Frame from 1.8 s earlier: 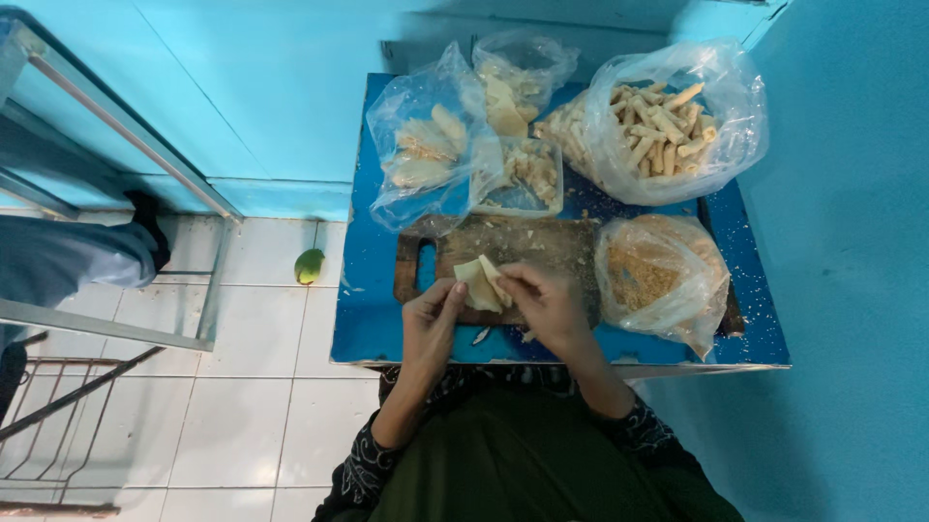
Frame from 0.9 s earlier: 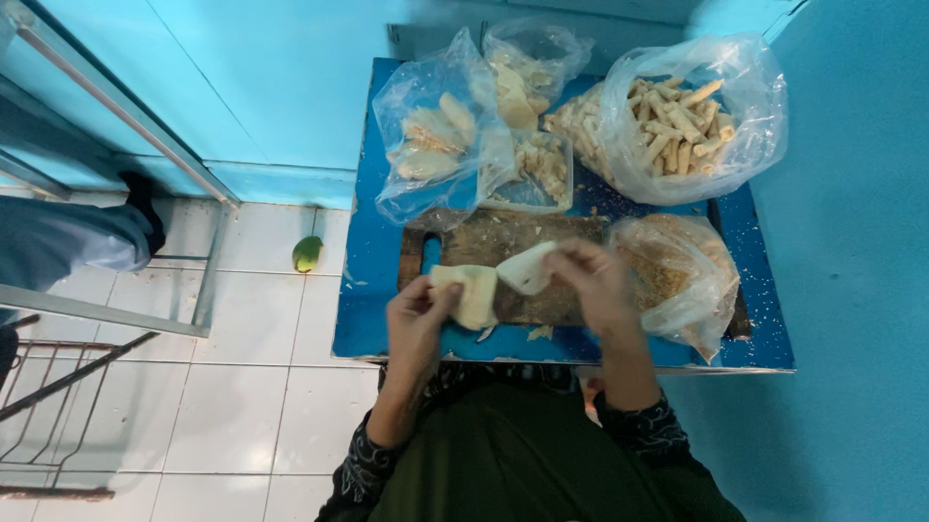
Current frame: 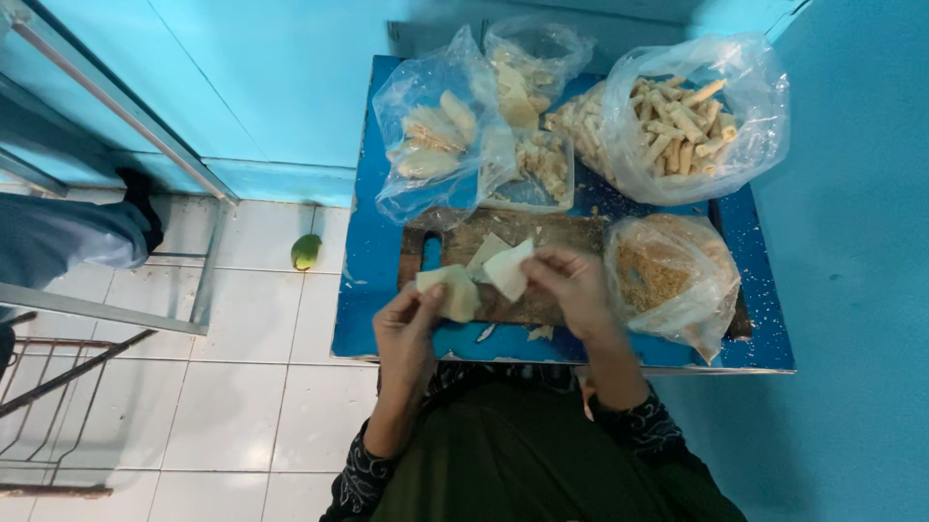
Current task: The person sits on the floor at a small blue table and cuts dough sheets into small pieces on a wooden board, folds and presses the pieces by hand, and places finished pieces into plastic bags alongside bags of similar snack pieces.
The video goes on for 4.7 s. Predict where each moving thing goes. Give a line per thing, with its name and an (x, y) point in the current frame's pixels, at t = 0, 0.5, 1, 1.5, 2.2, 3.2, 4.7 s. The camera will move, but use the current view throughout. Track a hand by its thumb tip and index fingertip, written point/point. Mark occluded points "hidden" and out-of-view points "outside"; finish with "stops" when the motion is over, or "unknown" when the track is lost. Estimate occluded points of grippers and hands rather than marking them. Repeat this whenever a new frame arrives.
stack of pale dough sheets: (450, 293) (434, 289) (461, 294) (408, 300) (393, 298) stops
pale dough wrapper: hidden hidden (472, 269) (528, 240) (503, 272) stops
left hand: (438, 290)/(447, 287) (419, 291)/(431, 281) (439, 292)/(458, 274) (405, 293)/(389, 267) (518, 307)/(498, 273) (508, 309)/(495, 277) (512, 320)/(495, 283)
right hand: (528, 261)/(521, 253) (498, 291)/(497, 280) (484, 287)/(481, 276) (544, 257)/(543, 245) (552, 202)/(531, 180) (552, 186)/(537, 187) (529, 250)/(482, 243)

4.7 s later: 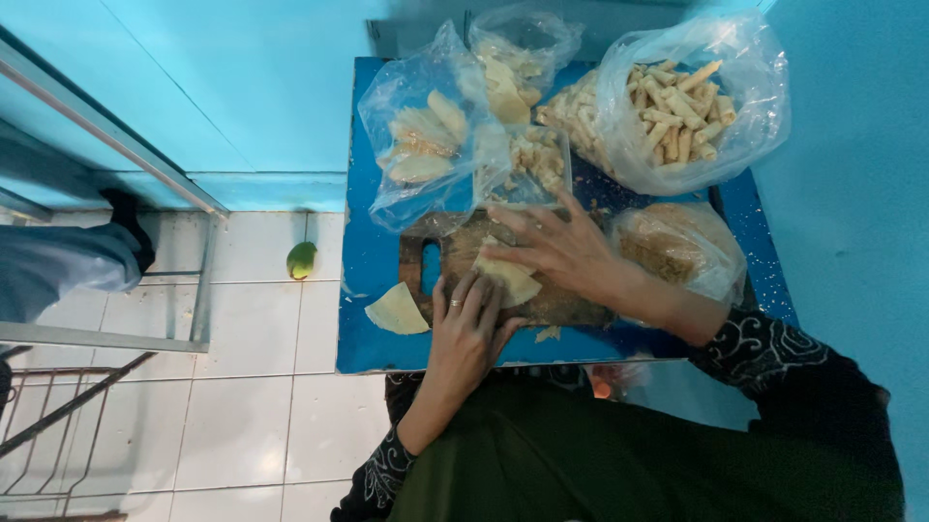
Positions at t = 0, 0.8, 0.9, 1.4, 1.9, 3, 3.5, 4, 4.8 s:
left hand: (517, 321)/(497, 284) (513, 318)/(491, 284) (511, 321)/(491, 284) (474, 311)/(467, 290) (471, 300)/(460, 296) (482, 301)/(468, 296) (485, 300)/(478, 295) (497, 296)/(493, 287) (488, 298)/(485, 291)
right hand: (530, 248)/(482, 245) (590, 224)/(579, 217) (618, 246)/(602, 230) (651, 307)/(622, 269) (639, 275)/(652, 246) (528, 287)/(534, 275) (528, 293)/(529, 279) (533, 290)/(521, 275) (519, 307)/(518, 286)

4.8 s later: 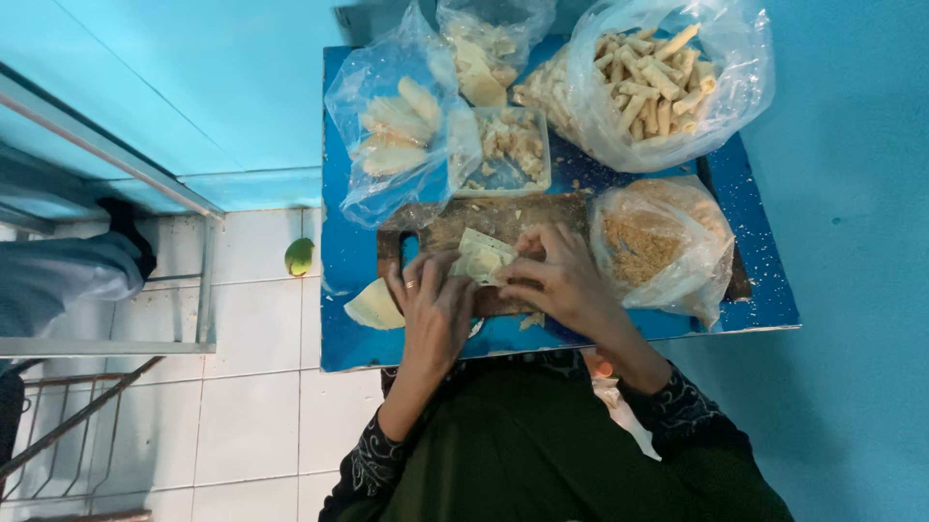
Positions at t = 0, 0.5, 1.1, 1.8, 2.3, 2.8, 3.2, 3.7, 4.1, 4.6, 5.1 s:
pale dough wrapper: hidden hidden hidden (485, 264) (485, 264) (485, 264) (488, 257) (514, 265) (477, 279) (468, 283) (462, 286)
pale dough wrapper: (482, 262) (480, 259) (479, 252) (476, 241) (480, 241) (576, 173) (670, 106) hidden hidden hidden hidden
left hand: (473, 288)/(469, 281) (475, 282)/(467, 275) (467, 272)/(464, 264) (455, 243)/(450, 231) (468, 272)/(448, 264) (463, 273)/(446, 264) (473, 270)/(467, 271) (500, 258)/(489, 249) (457, 289)/(445, 285) (443, 295)/(436, 279) (434, 295)/(435, 278)
right hand: (504, 296)/(503, 274) (496, 275)/(502, 266) (493, 266)/(498, 256) (481, 234)/(484, 220) (497, 253)/(487, 244) (514, 280)/(511, 270) (662, 106)/(678, 67) (638, 252)/(630, 225) (642, 274)/(633, 242) (655, 274)/(643, 246) (494, 281)/(496, 269)

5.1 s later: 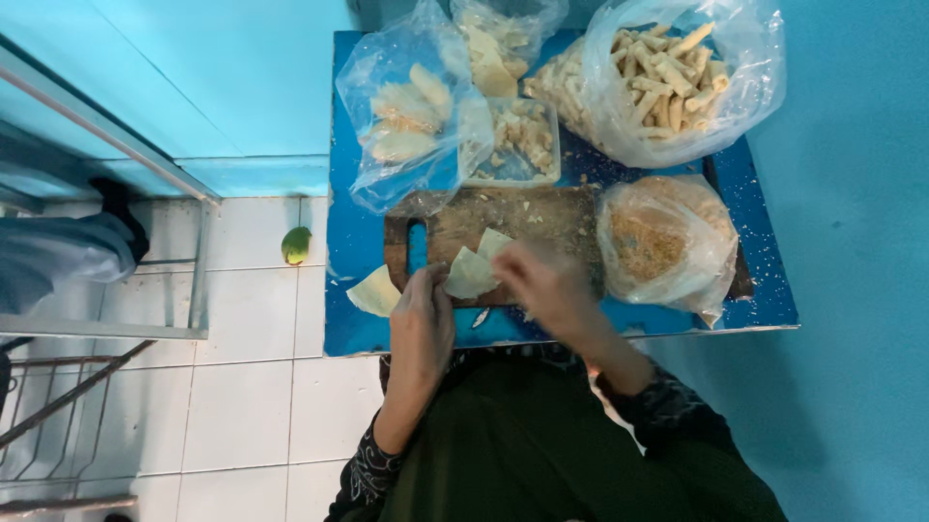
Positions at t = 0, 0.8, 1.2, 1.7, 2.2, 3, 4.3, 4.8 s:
pale dough wrapper: (469, 274) (470, 270) (468, 268) (469, 269) (466, 264) (467, 260) (466, 244) (480, 282)
left hand: (439, 283)/(441, 266) (457, 283)/(449, 267) (461, 286)/(453, 274) (454, 299)/(455, 284) (457, 275)/(447, 267) (457, 277)/(450, 269) (388, 254)/(374, 247) (473, 265)/(468, 251)
right hand: (499, 272)/(501, 260) (495, 284)/(498, 268) (492, 283)/(489, 270) (488, 305)/(481, 277) (478, 274)/(489, 261) (480, 274)/(485, 266) (481, 250)/(483, 242) (487, 284)/(479, 280)

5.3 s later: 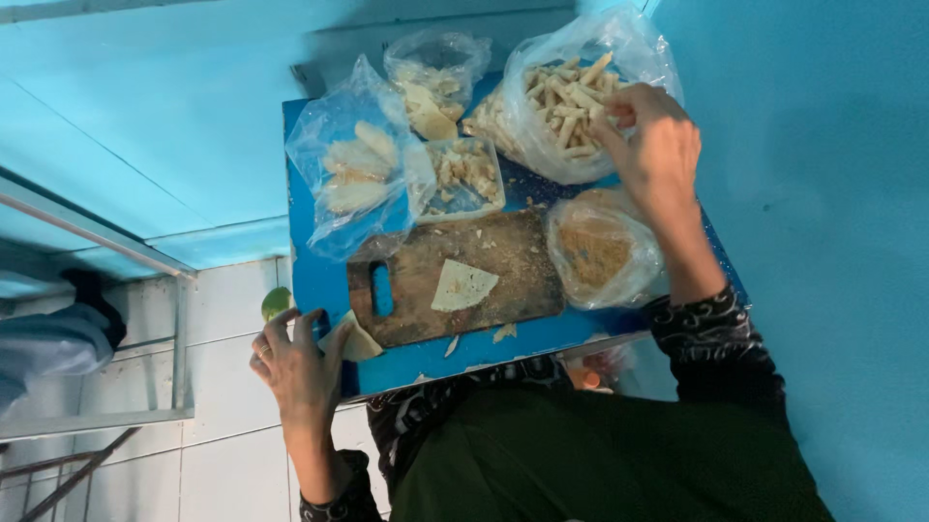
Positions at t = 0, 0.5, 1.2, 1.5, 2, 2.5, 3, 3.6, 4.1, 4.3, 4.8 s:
stack of pale dough sheets: (353, 339) (353, 347) (411, 307) (403, 313) (399, 316) (378, 305) stops
left hand: (346, 325)/(321, 312) (347, 332)/(336, 331) (416, 298)/(399, 278) (410, 303)/(397, 285) (399, 311)/(394, 290) (442, 309)/(436, 302) (431, 308)/(427, 301) (423, 313)/(421, 306) (424, 312)/(421, 303) (420, 312)/(419, 302) (428, 304)/(423, 292)
right hand: (595, 125)/(615, 104) (552, 224)/(559, 195) (468, 292)/(460, 269) (474, 277)/(470, 258) (512, 210)/(487, 195) (503, 248)/(500, 237) (585, 240)/(580, 220) (583, 287)/(574, 262) (593, 257)/(605, 231) (526, 263)/(532, 236) (475, 291)/(486, 268)

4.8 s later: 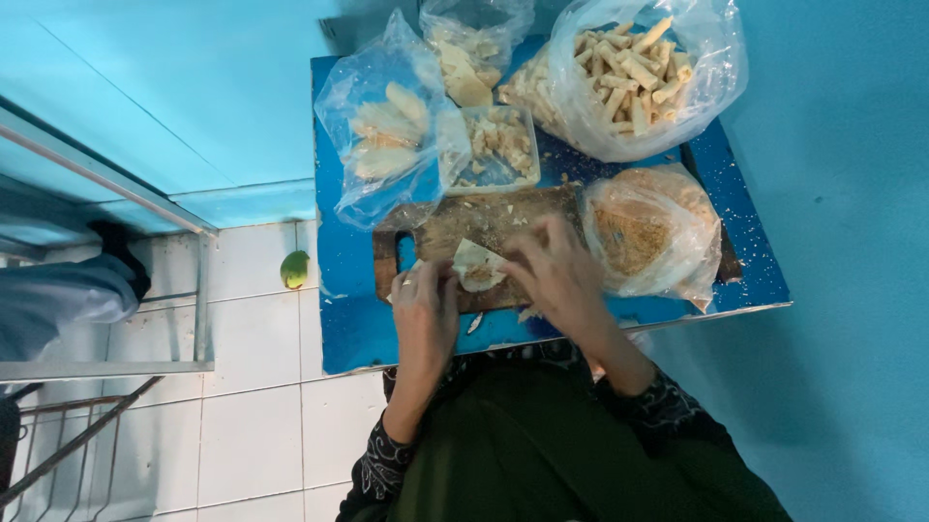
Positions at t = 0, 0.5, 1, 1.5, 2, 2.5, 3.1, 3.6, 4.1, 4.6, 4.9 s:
pale dough wrapper: (478, 265) (475, 265) (470, 262) (468, 254) stops
left hand: (451, 279)/(447, 267) (461, 278)/(455, 266) (461, 295)/(458, 281) (463, 269)/(452, 258) (459, 266)/(451, 257) (457, 266)/(452, 246) (454, 266)/(458, 248) (463, 256)/(459, 249) (462, 259)/(461, 252) (453, 259)/(454, 248) (457, 258)/(451, 250)
right hand: (501, 269)/(513, 246) (499, 271)/(502, 259) (487, 278)/(483, 267) (484, 265)/(493, 255) (486, 264)/(489, 255) (484, 262)/(485, 252) (520, 174)/(495, 162) (506, 190)/(487, 187) (499, 230)/(473, 229) (488, 250)/(476, 234) (481, 256)/(483, 241)

